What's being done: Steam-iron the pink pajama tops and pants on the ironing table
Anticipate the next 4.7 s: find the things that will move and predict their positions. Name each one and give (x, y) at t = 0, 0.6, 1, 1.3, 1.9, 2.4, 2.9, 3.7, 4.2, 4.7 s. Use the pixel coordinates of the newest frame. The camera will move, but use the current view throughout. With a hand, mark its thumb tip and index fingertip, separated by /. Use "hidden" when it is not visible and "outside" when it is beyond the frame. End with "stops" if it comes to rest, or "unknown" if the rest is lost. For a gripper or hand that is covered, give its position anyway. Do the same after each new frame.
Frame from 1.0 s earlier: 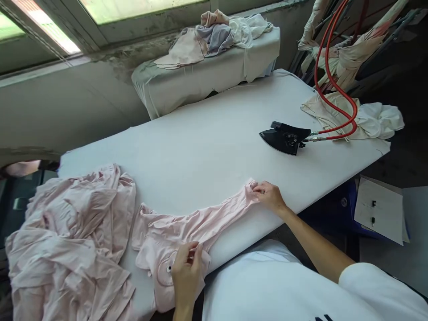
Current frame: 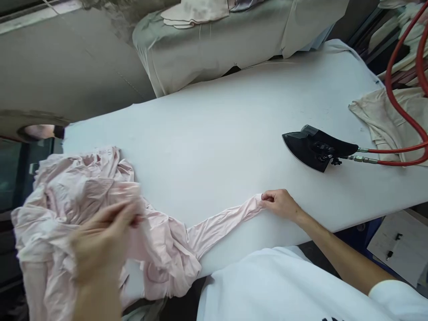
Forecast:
pink pajama top with heart patch: (164, 250) (171, 246) (170, 270) (129, 277) (165, 262) (180, 238) (188, 248) (177, 253) (179, 265) (214, 185)
black steam iron with red hoses: (316, 149) (316, 149) (316, 149) (316, 149) (316, 149) (307, 145) (273, 189) (211, 216) (321, 164) (321, 164)
left hand: (152, 199)/(146, 196) (253, 199)/(254, 203) (151, 292)/(161, 273) outside/(91, 318) (153, 295)/(160, 285) (275, 215)/(272, 191) (188, 221)/(185, 222) (169, 223)/(172, 224) (240, 255)/(242, 261) unknown
right hand: (258, 198)/(261, 202) (260, 195)/(267, 195) (276, 210)/(280, 220) (253, 220)/(252, 225) (265, 182)/(255, 182) (292, 154)/(292, 142) (268, 202)/(277, 195) (205, 225)/(222, 216) (263, 280)/(266, 281) (278, 111)/(280, 104)

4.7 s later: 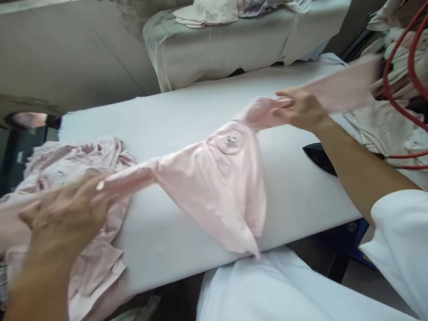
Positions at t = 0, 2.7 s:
pink pajama top with heart patch: (221, 178) (194, 172)
right hand: (286, 109)/(286, 104) (299, 162)/(304, 162)

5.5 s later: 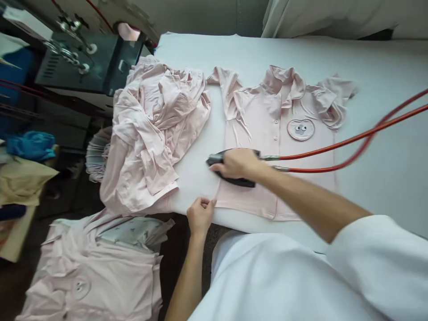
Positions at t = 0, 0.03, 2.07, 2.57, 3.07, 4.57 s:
pink pajama top with heart patch: (278, 143) (277, 144) (262, 201) (267, 199) (265, 199) (264, 204)
black steam iron with red hoses: (233, 168) (228, 170) outside stops
left hand: (213, 200)/(209, 206) (212, 200)/(208, 206) (224, 231)/(218, 233) (214, 161)/(205, 161) (262, 157)/(255, 161) (247, 150)/(256, 152)
right hand: (215, 171)/(234, 169) (207, 178)/(226, 175) (334, 265)/(329, 279) (339, 163)/(344, 164) (319, 171)/(326, 187) (300, 158)/(289, 151)

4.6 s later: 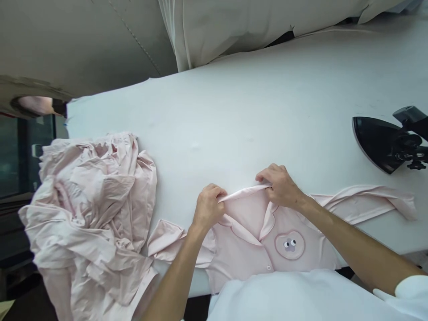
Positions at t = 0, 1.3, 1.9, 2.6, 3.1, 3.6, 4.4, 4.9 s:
pink pajama top with heart patch: (261, 245) (262, 250) (263, 240) (264, 242) (260, 242) (260, 232) (260, 245) (243, 246)
black steam iron with red hoses: (391, 141) (391, 141) (391, 141) (391, 141) (391, 141) (391, 141) (383, 145) (271, 227)
left hand: (217, 205)/(227, 202) (215, 206)/(208, 218) (288, 188)/(282, 187) (265, 177)/(269, 183) (272, 210)/(264, 203) (267, 252)/(270, 246) (250, 185)/(238, 182) (254, 179)/(237, 178)
right hand: (273, 189)/(259, 185) (229, 210)/(231, 192) (298, 182)/(305, 189) (275, 182)/(292, 188) (277, 236)/(284, 241) (268, 231)/(278, 238) (394, 117)/(414, 138) (277, 217)/(281, 228)

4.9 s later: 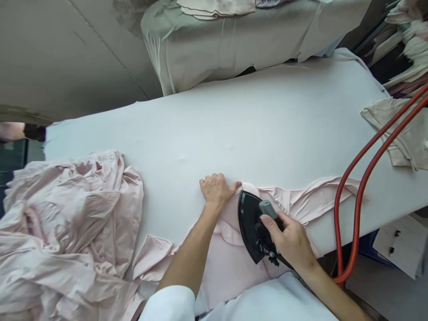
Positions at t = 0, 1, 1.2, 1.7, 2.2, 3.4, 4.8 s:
pink pajama top with heart patch: (235, 254) (228, 255) (224, 255) (240, 256) (246, 237) (248, 245) (260, 228)
black steam iron with red hoses: (257, 227) (235, 232) (213, 210) (259, 241) (254, 175) (266, 210) (295, 136)
left hand: (236, 183)/(221, 185) (208, 201)/(209, 203) (204, 191)/(209, 190) (235, 190)/(233, 186) (215, 194)/(211, 192) (237, 184)/(238, 186) (254, 189)/(250, 189)
right hand: (256, 211)/(263, 223) (215, 242)/(231, 243) (186, 222)/(207, 220) (248, 253)/(263, 251) (241, 182)/(257, 176) (259, 221)/(273, 216) (295, 129)/(298, 119)

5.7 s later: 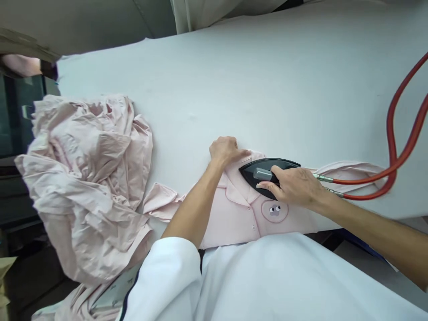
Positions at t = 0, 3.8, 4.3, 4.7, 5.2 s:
pink pajama top with heart patch: (247, 210) hidden hidden outside hidden
black steam iron with red hoses: (269, 177) hidden hidden (337, 122) (337, 122)
pink pajama top with heart patch: hidden (4, 266) outside (160, 290) (200, 215)
left hand: (248, 153)/(235, 153) outside unknown
right hand: (264, 186)/(281, 185) (125, 266)/(127, 258) outside (256, 243)/(253, 242) (308, 208)/(307, 208)

